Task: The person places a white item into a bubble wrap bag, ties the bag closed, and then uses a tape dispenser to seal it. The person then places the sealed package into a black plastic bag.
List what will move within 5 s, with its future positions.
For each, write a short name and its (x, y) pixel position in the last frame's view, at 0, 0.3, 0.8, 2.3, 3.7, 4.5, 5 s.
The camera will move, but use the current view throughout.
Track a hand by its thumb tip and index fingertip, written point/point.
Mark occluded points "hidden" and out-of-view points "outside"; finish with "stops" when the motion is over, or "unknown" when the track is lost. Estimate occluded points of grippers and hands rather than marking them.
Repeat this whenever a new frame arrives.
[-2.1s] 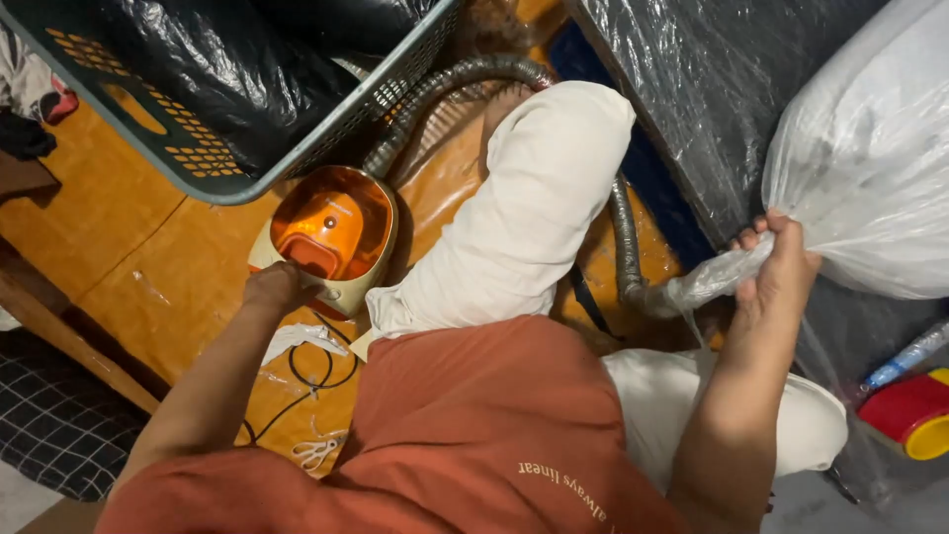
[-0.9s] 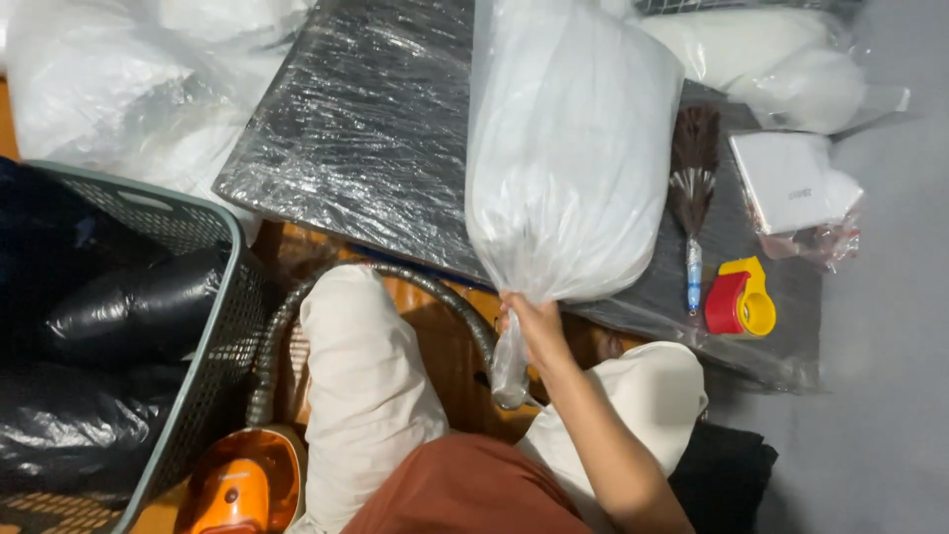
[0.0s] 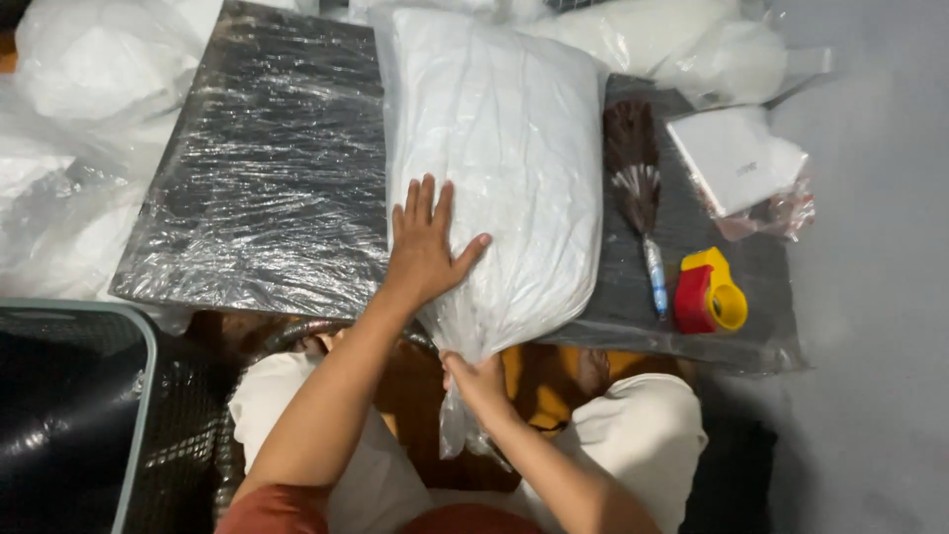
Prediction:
left hand: (491, 240)/(449, 190) (477, 214)/(434, 175) (476, 216)/(435, 178) (477, 226)/(448, 193) unknown

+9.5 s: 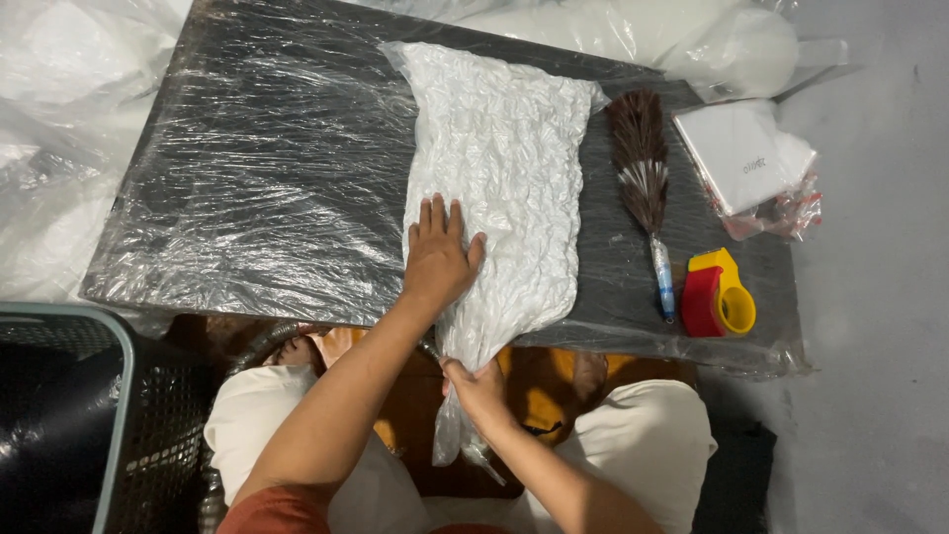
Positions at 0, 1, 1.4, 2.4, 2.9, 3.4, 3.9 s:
left hand: (483, 238)/(456, 209) (482, 239)/(455, 209) (483, 238)/(456, 209) (483, 239)/(458, 210) (483, 235)/(456, 204) (490, 246)/(461, 211) (427, 193)/(418, 203)
right hand: (443, 364)/(447, 372) (440, 363)/(441, 368) (439, 359)/(442, 366) (441, 358)/(445, 370) (442, 363)/(456, 345) (443, 370)/(452, 368) (442, 372)/(452, 392)

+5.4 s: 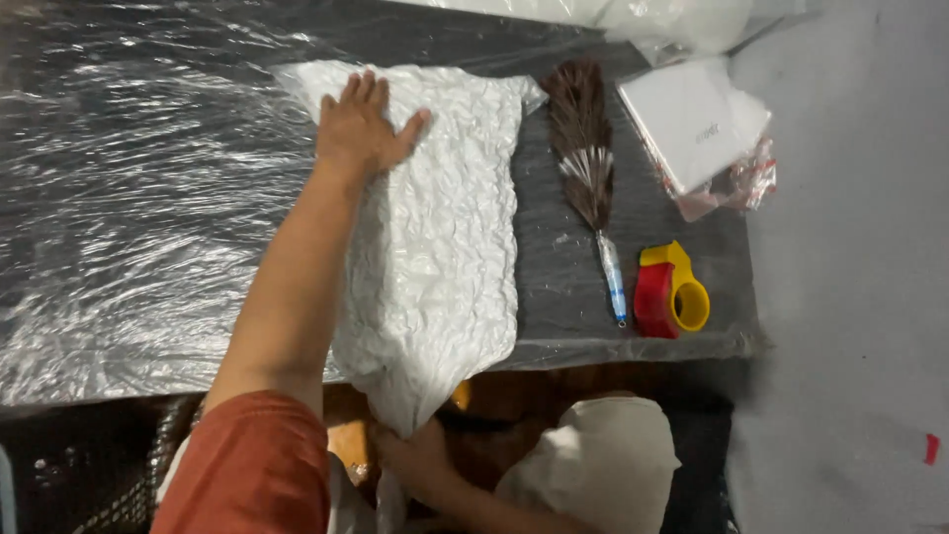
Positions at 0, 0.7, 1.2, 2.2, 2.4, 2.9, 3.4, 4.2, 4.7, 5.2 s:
white pillow in clear plastic bag: (433, 230) (422, 221) stops
left hand: (429, 108)/(384, 76) (522, 129)/(484, 87) (554, 293)/(516, 280) (447, 307)/(399, 254) (439, 305)/(390, 252) stops
right hand: (373, 427)/(376, 407) (375, 426)/(386, 407) (377, 426)/(383, 427) (370, 409)/(394, 391) (373, 408)/(396, 392) (386, 410)/(387, 416) (386, 405)/(389, 409) (392, 404)/(395, 405) (387, 404)/(390, 408) (391, 403)/(390, 412)

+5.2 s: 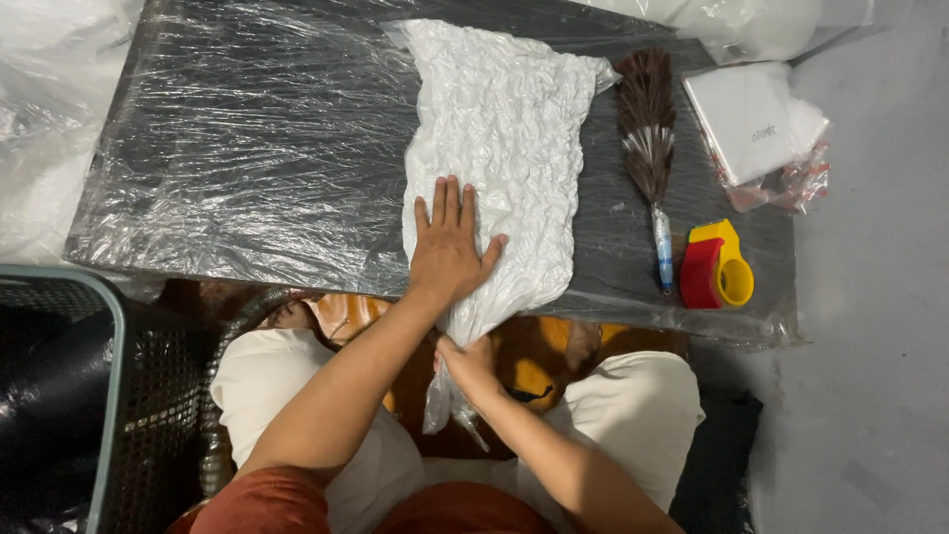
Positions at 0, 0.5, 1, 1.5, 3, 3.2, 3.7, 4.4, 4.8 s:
grey vacuum hose with nozzle: (463, 414) (465, 414) (467, 407) (465, 411) (432, 407) (434, 406) (428, 405) (425, 407) (434, 412)
left hand: (507, 237)/(469, 191) (471, 213)/(418, 221) (468, 223)/(438, 224) (471, 221)/(439, 225) (406, 363)/(439, 379) (409, 367)/(430, 369) (434, 385)/(420, 367) (454, 418)/(431, 401) (456, 426)/(431, 409)
right hand: (439, 341)/(437, 350) (440, 325)/(442, 344) (446, 323)/(451, 342) (446, 323)/(450, 342) (430, 287)/(431, 300) (429, 278)/(429, 291) (439, 262)/(435, 275) (439, 255)/(434, 267) (441, 255)/(435, 269)

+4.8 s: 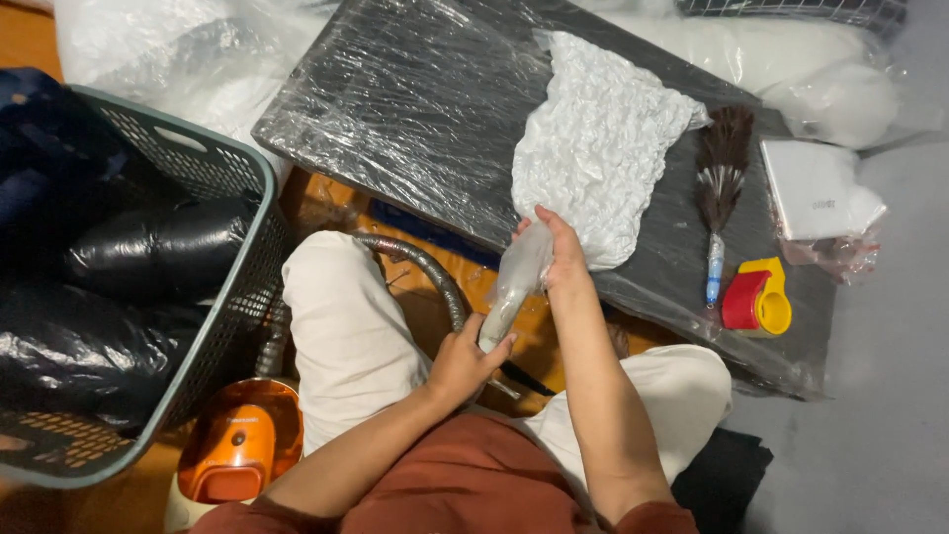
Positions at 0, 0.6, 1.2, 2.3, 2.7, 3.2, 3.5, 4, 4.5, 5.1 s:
white pillow in clear plastic bag: (596, 151) (597, 153) (612, 148) (607, 151) (612, 169) (601, 182) (606, 148) (609, 139) (615, 167) (612, 125)
grey vacuum hose with nozzle: (486, 344) (484, 357) (442, 336) (568, 346) stops
left hand: (516, 343)/(494, 329) (510, 358)/(488, 346) (433, 307)/(433, 314) (555, 278)/(557, 283) (241, 376)/(239, 378) (278, 519)/(235, 532) (271, 507)/(247, 532) (256, 448)/(243, 454) (546, 189)/(519, 213) (626, 192)/(588, 153)
right hand: (536, 208)/(525, 221) (538, 212)/(528, 220) (571, 213)/(580, 227) (557, 250)/(576, 259) (587, 247)/(612, 252) (579, 246)/(608, 251) (575, 249)/(596, 252) (565, 248)/(586, 257) (557, 263)/(575, 276) (554, 290)/(555, 280)

